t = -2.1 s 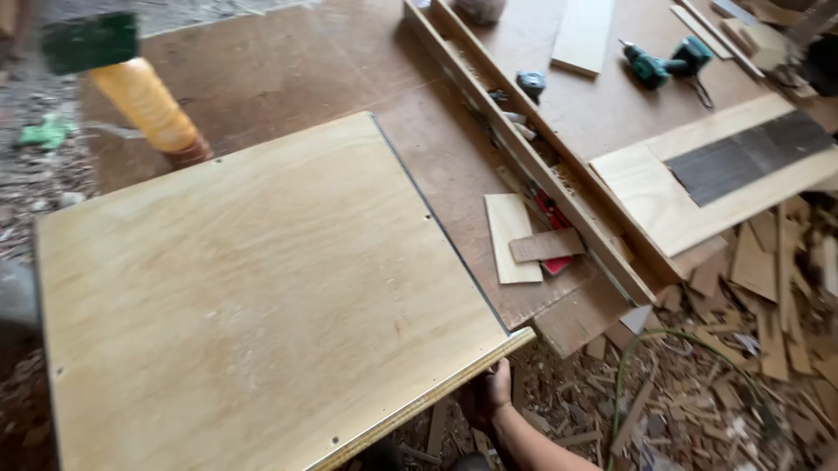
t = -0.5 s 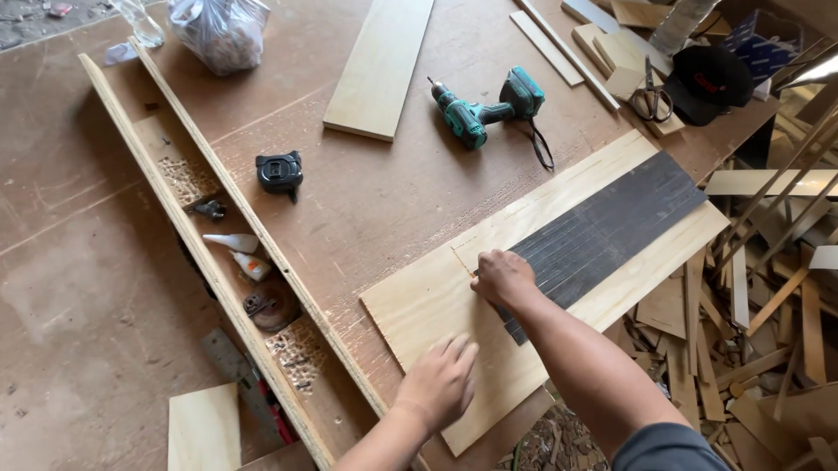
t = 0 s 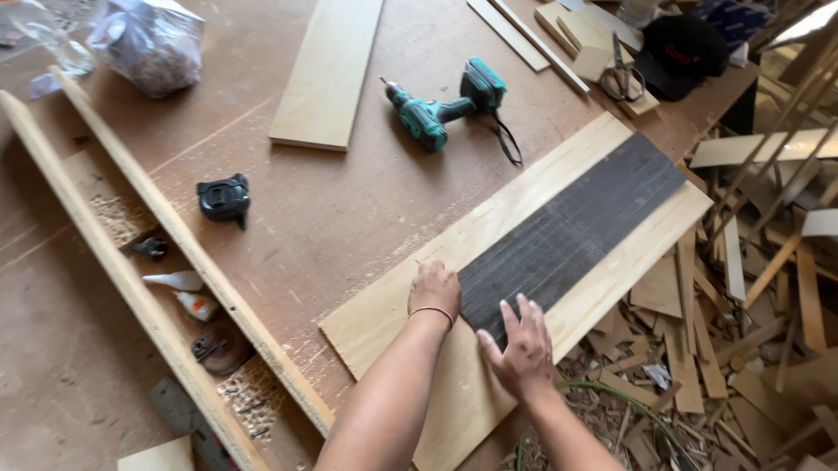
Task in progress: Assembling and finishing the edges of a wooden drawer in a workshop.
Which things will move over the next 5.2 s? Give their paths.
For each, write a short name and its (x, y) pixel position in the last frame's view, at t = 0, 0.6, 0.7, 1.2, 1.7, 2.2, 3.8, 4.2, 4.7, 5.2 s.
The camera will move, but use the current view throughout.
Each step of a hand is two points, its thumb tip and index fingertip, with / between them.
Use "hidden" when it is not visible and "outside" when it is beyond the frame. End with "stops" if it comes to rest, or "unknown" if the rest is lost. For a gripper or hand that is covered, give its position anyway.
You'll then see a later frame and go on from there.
edge banding strip, dark grey side showing: hidden (514, 222) (527, 208) (479, 75) (322, 88) (481, 247) (281, 280) outside outside hidden
edge banding strip, red-brown side showing: hidden hidden hidden hidden hidden (509, 307) hidden (198, 380) (93, 281) outside
left hand: (449, 284)/(450, 286) (490, 230)/(495, 228) (499, 216)/(506, 217) (322, 72)/(345, 72) (279, 235)/(308, 227) (428, 363)/(439, 351) outside outside unknown
right hand: (482, 332)/(508, 302) (473, 346)/(485, 300) (472, 346)/(484, 301) (465, 343)/(491, 301) (467, 341)/(489, 311) (494, 332)/(495, 334) unknown

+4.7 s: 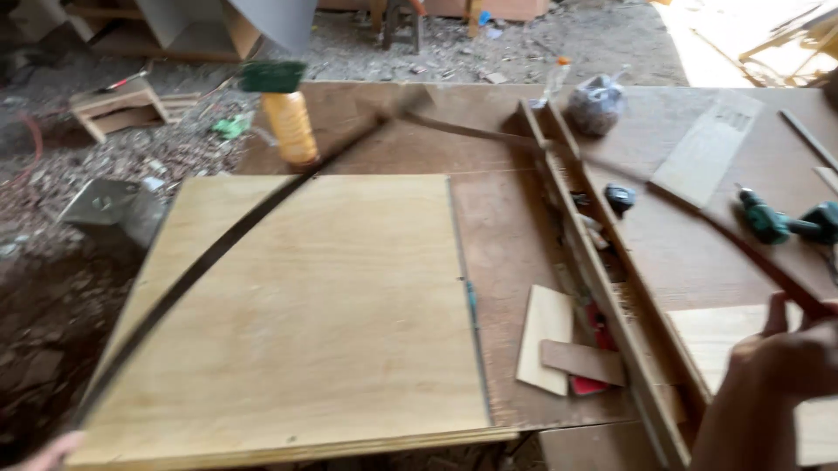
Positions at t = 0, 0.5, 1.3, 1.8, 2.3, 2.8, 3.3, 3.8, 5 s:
edge banding strip, dark grey side showing: (197, 282) outside (250, 328) stops
edge banding strip, red-brown side showing: (622, 174) (432, 231) (249, 380) outside outside outside outside outside outside
right hand: (814, 350)/(826, 341) (587, 239)/(589, 241) (369, 404)/(344, 384) outside outside outside unknown

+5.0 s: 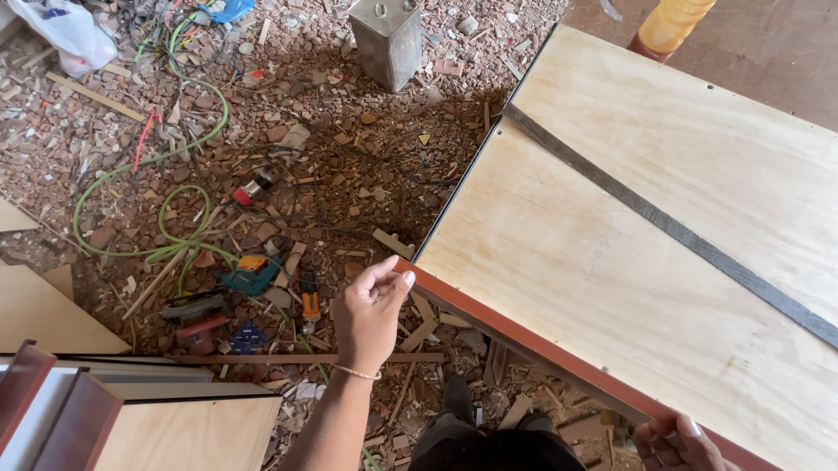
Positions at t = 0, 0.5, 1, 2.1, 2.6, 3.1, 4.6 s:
edge banding strip, red-brown side showing: (589, 373) (601, 383) (609, 381) (593, 360) (573, 350) (559, 353) (610, 375)
left hand: (407, 276)/(395, 258) (411, 280)/(415, 248) (412, 274)/(424, 271) (557, 347)/(560, 335) (621, 375)/(621, 369) (372, 256)/(354, 246) (441, 289)/(452, 270)
right hand: (693, 419)/(665, 420) (675, 442)/(667, 448) (660, 439)/(660, 398) (749, 470)/(742, 436) outside outside outside

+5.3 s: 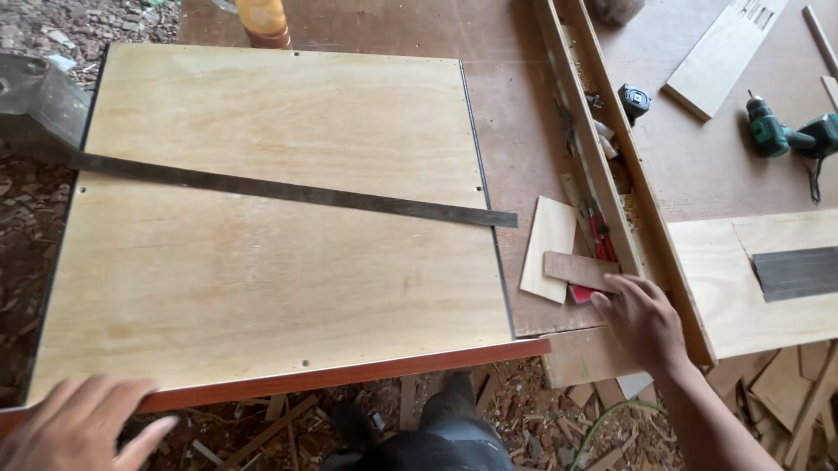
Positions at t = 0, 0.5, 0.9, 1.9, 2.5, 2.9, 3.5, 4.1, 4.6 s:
small brown wooden block: (581, 271) (563, 271) (546, 339) (236, 355) (70, 356) (125, 340) (441, 334) (637, 335) (533, 339)
left hand: (161, 432)/(138, 388) (503, 356)/(485, 355) (417, 364)/(373, 323) (302, 383)/(154, 387) (278, 379)/(174, 390) (112, 411)/outside (408, 420)/(355, 389) (581, 392)/(570, 355) (331, 362)/(185, 374)
right hand: (596, 301)/(611, 278) (570, 295)/(561, 247) (555, 373)/(518, 305) (159, 411)/(163, 334) (22, 399)/(55, 365) (74, 403)/(112, 364) (368, 389)/(376, 313) (597, 362)/(585, 314) (480, 375)/(459, 305)

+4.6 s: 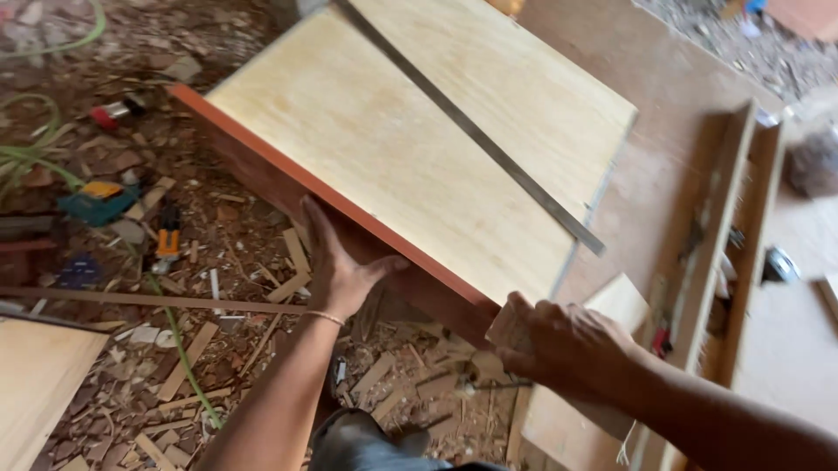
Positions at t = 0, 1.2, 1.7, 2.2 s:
small brown wooden block: (557, 366) (319, 152) (372, 208) (555, 343)
left hand: (398, 258)/(303, 194) (259, 194)/(188, 156) (276, 223)/(254, 177) (472, 362)/(479, 311)
right hand: (496, 355)/(512, 298) (210, 138)/(244, 112) (277, 198)/(314, 189) (482, 325)/(514, 308)

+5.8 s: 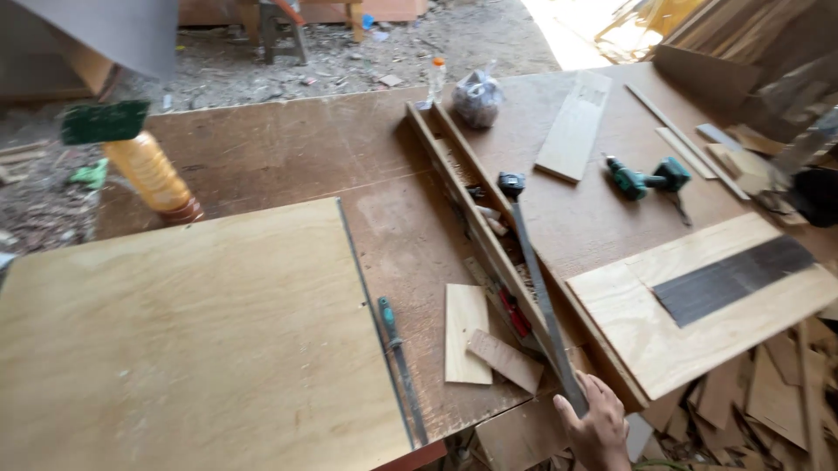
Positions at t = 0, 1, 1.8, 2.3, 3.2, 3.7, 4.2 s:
wooden drawer with red-brown front: (196, 347) (232, 345) (135, 323) (158, 366) (235, 347) (210, 349) (190, 345)
edge banding strip, dark grey side showing: (545, 307) (464, 288) stops
right hand: (556, 400)/(582, 374) (402, 419)/(394, 410) unknown

